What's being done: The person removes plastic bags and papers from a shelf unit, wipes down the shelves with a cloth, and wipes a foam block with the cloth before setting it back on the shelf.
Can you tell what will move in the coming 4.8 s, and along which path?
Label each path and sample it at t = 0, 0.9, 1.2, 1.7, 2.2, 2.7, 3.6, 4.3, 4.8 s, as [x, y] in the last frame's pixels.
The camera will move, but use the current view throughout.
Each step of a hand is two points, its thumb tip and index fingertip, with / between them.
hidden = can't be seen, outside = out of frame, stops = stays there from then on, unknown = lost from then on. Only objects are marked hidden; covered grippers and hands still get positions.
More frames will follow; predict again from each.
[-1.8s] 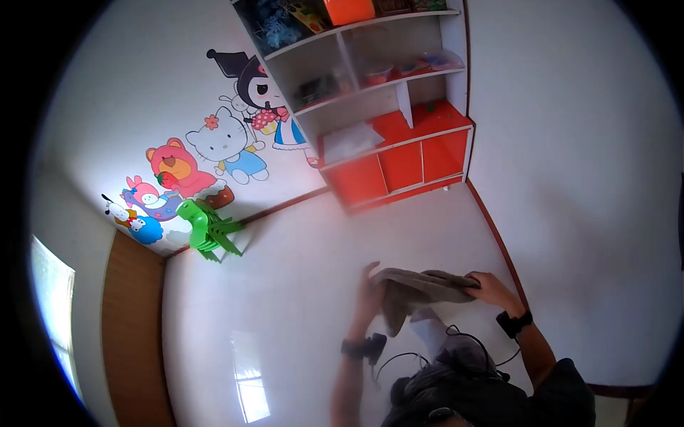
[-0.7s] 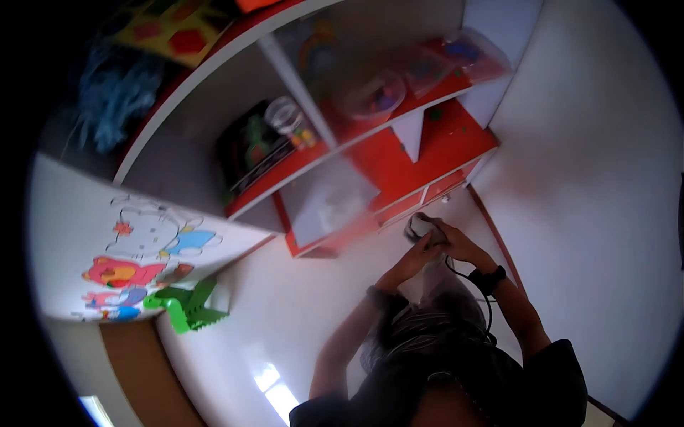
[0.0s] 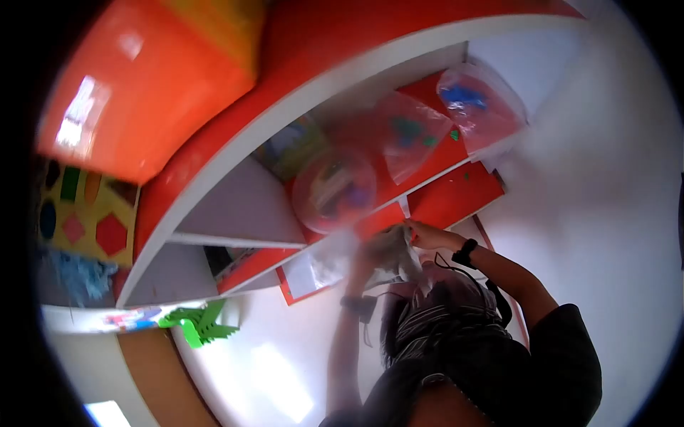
gray cloth: [395, 250] [372, 242] [376, 239] [376, 240] [381, 236] stops
handful of green toy pieces: hidden hidden hidden hidden hidden [447, 220] [446, 215] [507, 185] [504, 187]
left hand: [387, 252]/[379, 239] [381, 245]/[361, 237] [394, 241]/[370, 234] [393, 241]/[372, 234] [401, 238]/[387, 230] [445, 211]/[456, 205] [434, 202]/[448, 198] [508, 169]/[527, 173] [515, 169]/[523, 162]
right hand: [408, 243]/[394, 228] [461, 181]/[457, 169] [455, 181]/[453, 180] [442, 159]/[441, 157] [439, 168]/[440, 166] [461, 229]/[464, 219] [461, 214]/[460, 202] [540, 176]/[530, 173] [533, 181]/[526, 174]

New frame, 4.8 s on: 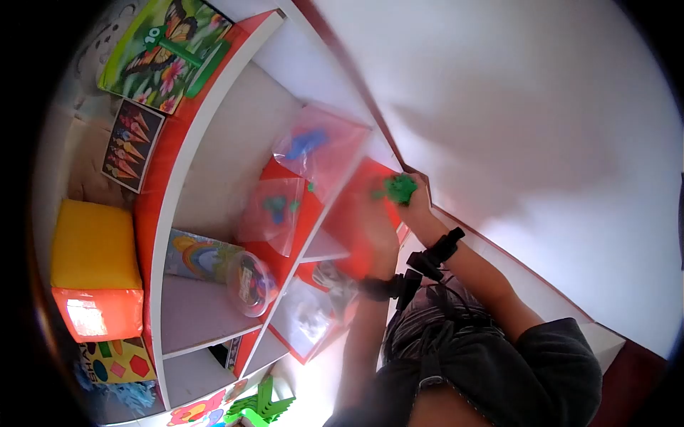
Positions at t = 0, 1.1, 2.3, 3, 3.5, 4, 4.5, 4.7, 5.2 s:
handful of green toy pieces: [400, 189] [398, 189] hidden [304, 188] [355, 266] [386, 260] [357, 266] [345, 268] [337, 267]
clear zip bag with blue pieces: [321, 147] [321, 143] [304, 166] [300, 169] [353, 260] [381, 266] [352, 273] [345, 266] [342, 274]
small green toy piece: [311, 187] [311, 187] [311, 187] [311, 187] [311, 187] [311, 187] [318, 197] [347, 263] hidden
left hand: [354, 193]/[369, 175] [341, 179]/[331, 165] [318, 201]/[316, 195] [263, 183]/[263, 181] [319, 284]/[311, 276] [355, 284]/[359, 285] [349, 281]/[354, 280] [344, 280]/[350, 278] [335, 281]/[333, 281]
right hand: [408, 174]/[394, 174] [401, 178]/[399, 182] [291, 170]/[289, 168] [281, 178]/[290, 176] [409, 276]/[387, 270] [319, 236]/[304, 232] [316, 206]/[310, 200] [348, 266]/[338, 262] [296, 202]/[291, 199]

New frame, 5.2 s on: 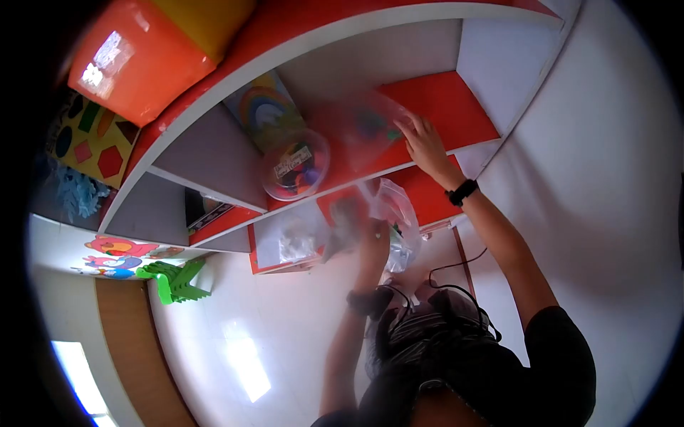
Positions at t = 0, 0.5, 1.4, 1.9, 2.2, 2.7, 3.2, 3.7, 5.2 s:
handful of green toy pieces: [396, 214] [392, 207] [393, 194] [391, 205] [390, 211] [380, 218] [384, 191] hidden [372, 190]
clear zip bag with blue pieces: [397, 224] [401, 210] [407, 202] [409, 207] [403, 210] [403, 210] [385, 197] [389, 201] [381, 195]
plain clear zip bag: [374, 126] [365, 113] [381, 123] [372, 126] [371, 128] [365, 130] [364, 128] [348, 121] [319, 131]
small bunch of blue and green toy pieces: [373, 125] [375, 126] [384, 142] [381, 136] [379, 132] [375, 125] [367, 156] [394, 193] hidden
left hand: [386, 225]/[383, 224] [379, 196]/[371, 187] [377, 163]/[380, 159] [390, 179]/[384, 165] [385, 183]/[372, 161] [380, 170]/[366, 153] [363, 151]/[361, 145] [357, 160]/[361, 156] [353, 156]/[351, 147]
right hand: [407, 135]/[406, 128] [399, 119]/[395, 109] [404, 155]/[404, 141] [369, 133]/[343, 106] [364, 134]/[353, 110] [360, 134]/[355, 114] [368, 158]/[364, 147] [394, 203]/[390, 194] [382, 140]/[382, 130]

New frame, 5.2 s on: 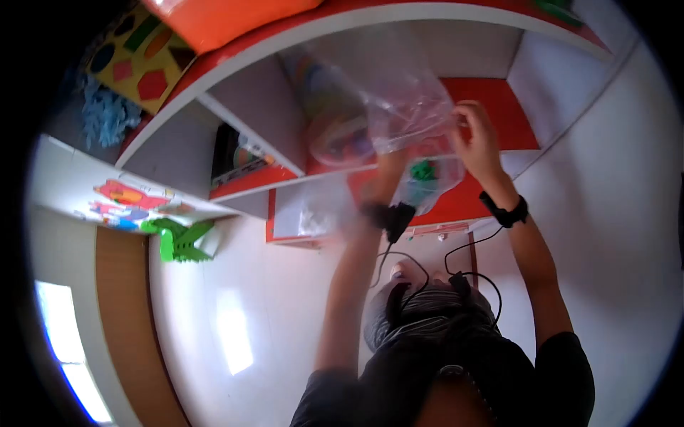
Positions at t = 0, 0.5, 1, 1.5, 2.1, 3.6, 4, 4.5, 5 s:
handful of green toy pieces: [422, 171] [430, 168] [433, 169] [421, 174] [405, 198] [416, 192] [417, 202] [419, 211] [416, 214]
clear zip bag with blue pieces: [430, 177] [432, 169] [427, 180] [425, 184] [413, 196] [421, 195] [426, 199] [429, 208] [433, 207]
plain clear zip bag: [398, 98] [416, 84] [429, 87] [438, 93] [434, 107] [425, 119] [430, 121] [438, 122] [429, 115]
left hand: [410, 134]/[408, 126] [408, 119]/[410, 110] [404, 118]/[409, 113] [411, 136]/[415, 135] [392, 157]/[389, 140] [399, 165]/[402, 156] [404, 164]/[406, 162] [423, 178]/[423, 170] [425, 167]/[424, 164]
right hand: [452, 122]/[454, 112] [471, 104]/[474, 93] [451, 154]/[455, 150] [459, 162]/[458, 152] [447, 120]/[444, 101] [475, 141]/[480, 139] [444, 150]/[436, 151] [433, 162]/[428, 165] [444, 158]/[443, 166]

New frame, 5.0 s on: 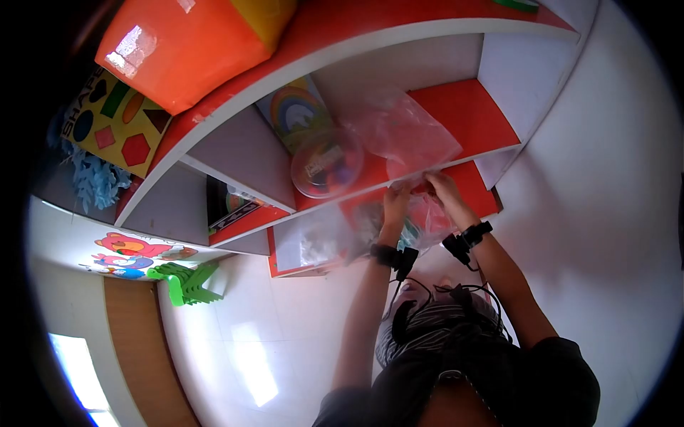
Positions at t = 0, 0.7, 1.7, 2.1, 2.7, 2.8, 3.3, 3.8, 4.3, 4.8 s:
handful of green toy pieces: [408, 232] [409, 229] [390, 236] [394, 248] [394, 225] [404, 218] [400, 219] [396, 220] [401, 223] [403, 202]
clear zip bag with blue pieces: [423, 222] [418, 225] [406, 229] [411, 239] [402, 218] [405, 216] [417, 210] [411, 198] [416, 200] [411, 197]
plain clear zip bag: [405, 133] [403, 140] [406, 139] [402, 154] [389, 137] [395, 136] [405, 131] [391, 117] stops
left hand: [409, 185]/[409, 182] [409, 195]/[408, 189] [392, 203]/[392, 201] [397, 208]/[396, 213] [378, 193]/[379, 192] [373, 184]/[380, 184] [394, 185]/[390, 163] [399, 142]/[398, 127] [396, 137]/[389, 125] [398, 146]/[400, 138]
right hand: [427, 173]/[426, 181] [435, 166]/[436, 172] [396, 139]/[396, 111] [385, 153]/[384, 129] [423, 151]/[420, 128] [427, 175]/[421, 150] [444, 133]/[438, 129] [417, 115]/[418, 96] [397, 126]/[391, 112] [448, 137]/[442, 112]

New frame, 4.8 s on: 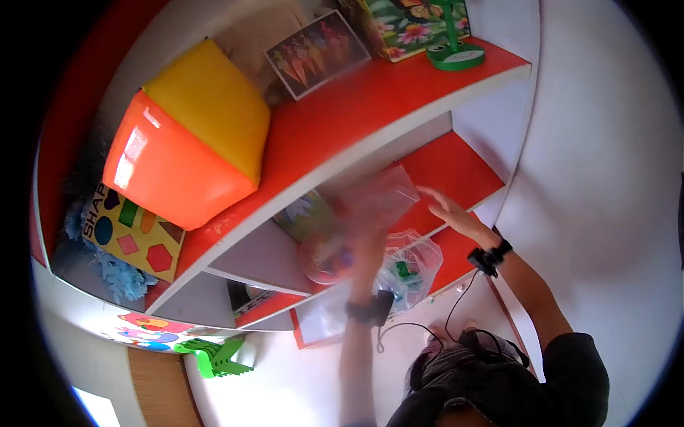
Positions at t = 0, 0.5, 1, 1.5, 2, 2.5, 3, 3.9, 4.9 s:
handful of green toy pieces: [404, 272] [459, 283] [455, 258] [470, 166] [462, 167] stops
clear zip bag with blue pieces: [409, 268] [460, 274] [435, 238] [457, 150] stops
clear plastic bag with red label: [339, 318] [339, 318] [339, 318] [339, 318] [339, 318] [338, 322] [382, 331] [447, 264] [510, 201]
left hand: [387, 229]/[388, 222] [396, 231]/[416, 215] [381, 236]/[380, 233] [411, 327]/[408, 315] [353, 319]/[353, 330] [348, 331]/[353, 328] [386, 376]/[385, 378] [450, 287]/[448, 277] [422, 120]/[414, 114]
right hand: [428, 213]/[421, 186] [442, 263]/[446, 203] [460, 207]/[455, 193] [480, 136]/[486, 120] [432, 299]/[422, 291] [419, 334]/[413, 331] [411, 337]/[402, 320] [473, 320]/[457, 292] [532, 219]/[537, 202]

